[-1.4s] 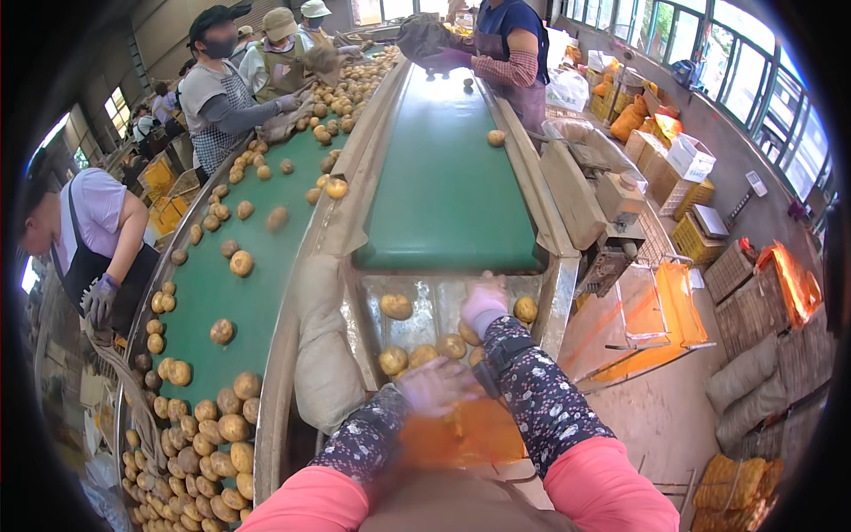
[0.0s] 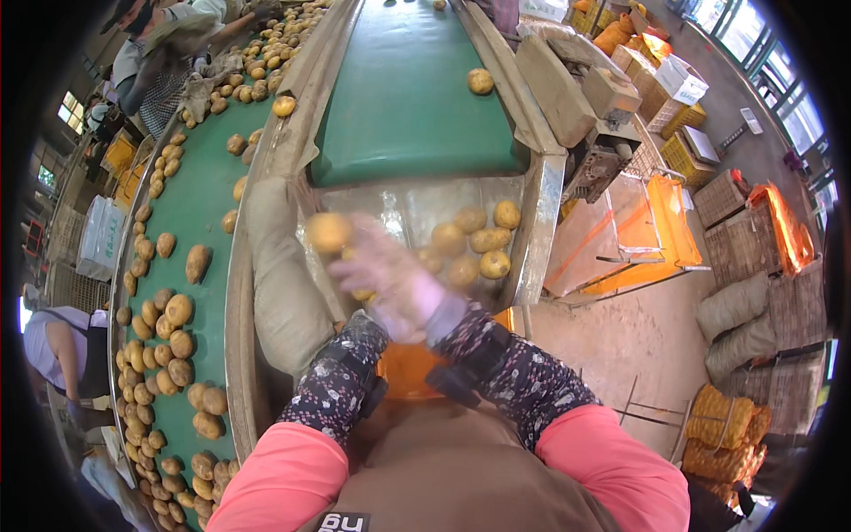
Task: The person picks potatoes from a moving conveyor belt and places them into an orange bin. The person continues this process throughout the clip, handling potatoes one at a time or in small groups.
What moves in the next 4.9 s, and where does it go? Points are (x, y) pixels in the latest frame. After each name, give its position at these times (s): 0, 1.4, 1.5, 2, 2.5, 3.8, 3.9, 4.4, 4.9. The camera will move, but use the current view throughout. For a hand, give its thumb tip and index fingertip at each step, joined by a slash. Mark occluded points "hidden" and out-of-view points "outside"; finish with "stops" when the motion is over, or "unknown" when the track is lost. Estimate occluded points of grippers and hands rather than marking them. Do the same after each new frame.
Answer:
small brown potato: hidden (532, 244) (563, 256) (591, 292) (576, 266) (570, 268) hidden hidden hidden
left hand: (435, 328)/(446, 307) (433, 331)/(458, 311) (432, 331)/(457, 311) (431, 331)/(455, 311) (430, 330)/(455, 310) (432, 332)/(458, 311) (432, 331)/(458, 312) (434, 330)/(459, 310) (437, 328)/(463, 307)
right hand: (365, 262)/(353, 229) (533, 248)/(525, 221) (567, 255)/(560, 235) (605, 272)/(597, 270) (565, 262)/(573, 248) (554, 275)/(568, 260) (509, 270)/(520, 246) (485, 280)/(485, 271) (486, 275)/(485, 272)

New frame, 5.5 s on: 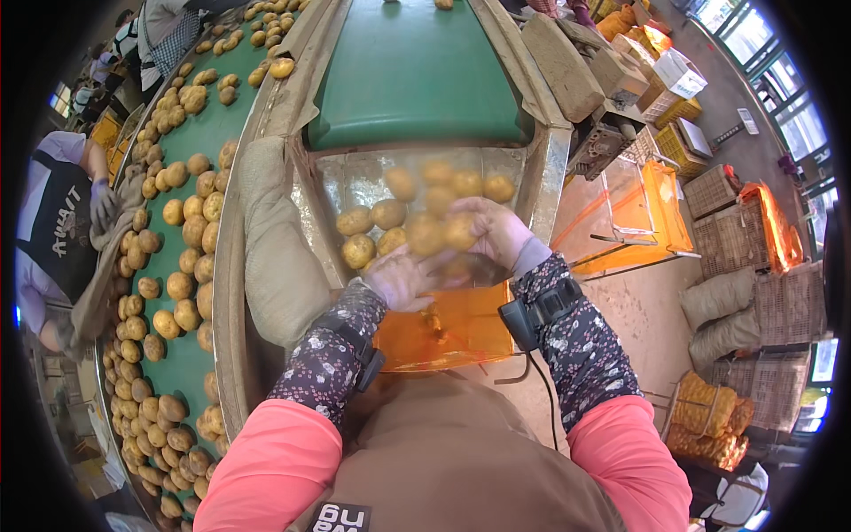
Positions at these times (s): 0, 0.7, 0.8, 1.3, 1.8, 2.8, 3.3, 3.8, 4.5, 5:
golden potato: (461, 231) (253, 224) (174, 274) hidden hidden hidden hidden hidden hidden hidden
dark brown potato: hidden (466, 29) (466, 29) (466, 29) (466, 29) (466, 29) (466, 29) (461, 108) (464, 199) hidden
left hand: (432, 300)/(461, 280) (428, 302)/(434, 273) (430, 299)/(432, 267) (432, 298)/(453, 279) (430, 301)/(452, 282) (431, 305)/(460, 277) (435, 307)/(461, 276) (430, 298)/(460, 275) (433, 301)/(460, 277) (433, 298)/(452, 272)
right hand: (471, 230)/(451, 210) (386, 264)/(375, 224) (395, 258)/(386, 220) (441, 218)/(444, 206) (440, 246)/(446, 195) (445, 195)/(452, 169) (482, 145)/(499, 100) (452, 143)/(471, 112) (459, 192)/(454, 188) (414, 199)/(407, 172)

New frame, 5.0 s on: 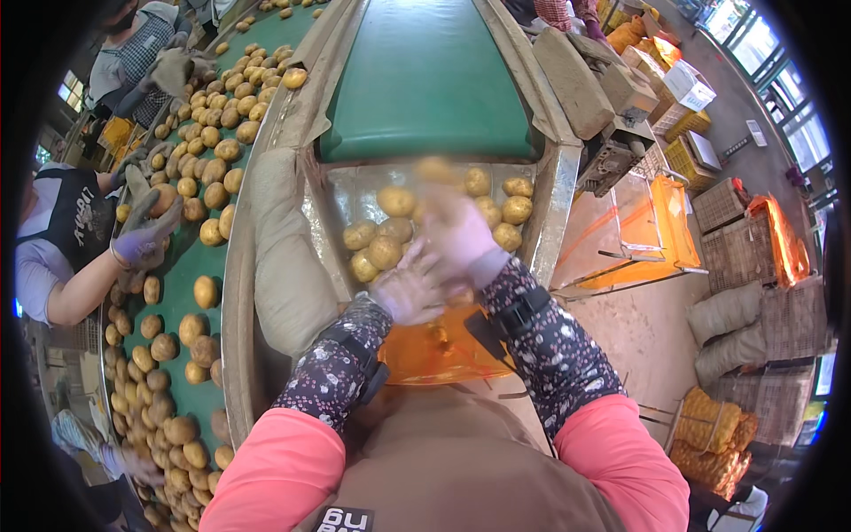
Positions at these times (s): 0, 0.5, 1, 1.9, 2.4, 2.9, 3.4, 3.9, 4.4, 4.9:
tan oval potato: hidden (455, 164) (498, 172) stops
large yellow potato: hidden hidden hidden (447, 239) (463, 251) (477, 266) (475, 271) (470, 262) (469, 279) hidden
left hand: (440, 312)/(459, 287) (437, 310)/(440, 284) (439, 311)/(442, 281) (437, 313)/(443, 292) (439, 313)/(452, 288) (437, 311)/(444, 291) (438, 312)/(443, 293) (442, 311)/(448, 288) (440, 309)/(447, 293) (441, 312)/(452, 288)
right hand: (423, 214)/(417, 188) (384, 213)/(375, 203) (368, 221)/(362, 195) (465, 224)/(449, 198) (455, 256)/(453, 218) (494, 255)/(462, 238) (491, 246)/(465, 239) (492, 252)/(464, 223) (478, 258)/(456, 249) (421, 202)/(426, 173)

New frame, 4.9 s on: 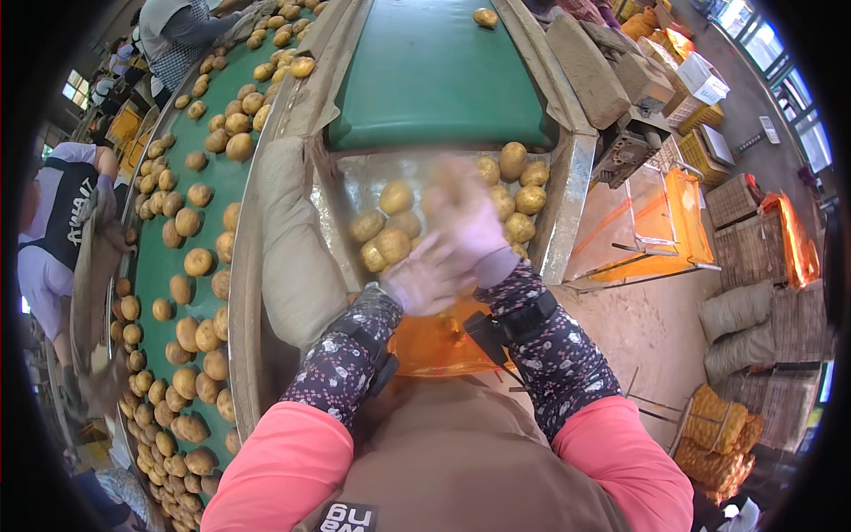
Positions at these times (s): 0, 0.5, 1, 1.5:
left hand: (453, 303)/(464, 278) (453, 301)/(455, 281) (452, 271)/(462, 239) (409, 219)/(391, 192)
right hand: (433, 190)/(437, 161) (421, 226)/(416, 202) (465, 217)/(476, 181) (459, 260)/(465, 225)

